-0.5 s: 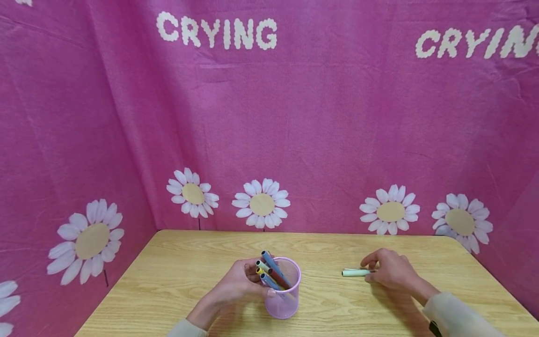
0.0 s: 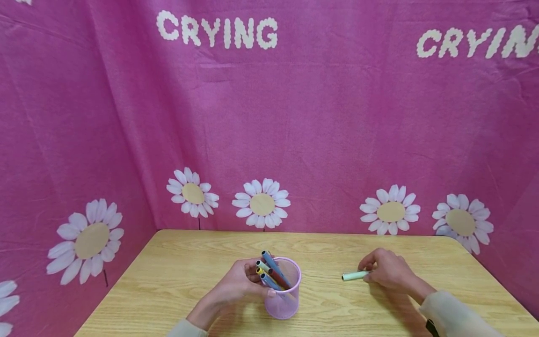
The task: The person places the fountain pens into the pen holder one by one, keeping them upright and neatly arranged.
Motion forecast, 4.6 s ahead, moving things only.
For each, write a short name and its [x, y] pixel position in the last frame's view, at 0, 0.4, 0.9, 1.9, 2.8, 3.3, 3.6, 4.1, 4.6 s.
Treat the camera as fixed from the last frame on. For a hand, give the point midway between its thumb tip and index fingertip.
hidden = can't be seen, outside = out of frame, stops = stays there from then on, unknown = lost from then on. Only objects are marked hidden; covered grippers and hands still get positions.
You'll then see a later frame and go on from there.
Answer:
light green fountain pen: [368, 274] [364, 276] [362, 278] [355, 275] [342, 272] [328, 270] [322, 267] [308, 261] [293, 249]
right hand: [360, 269] [358, 271] [355, 273] [350, 271] [335, 264] [323, 262] [317, 259] [306, 253] [292, 243]

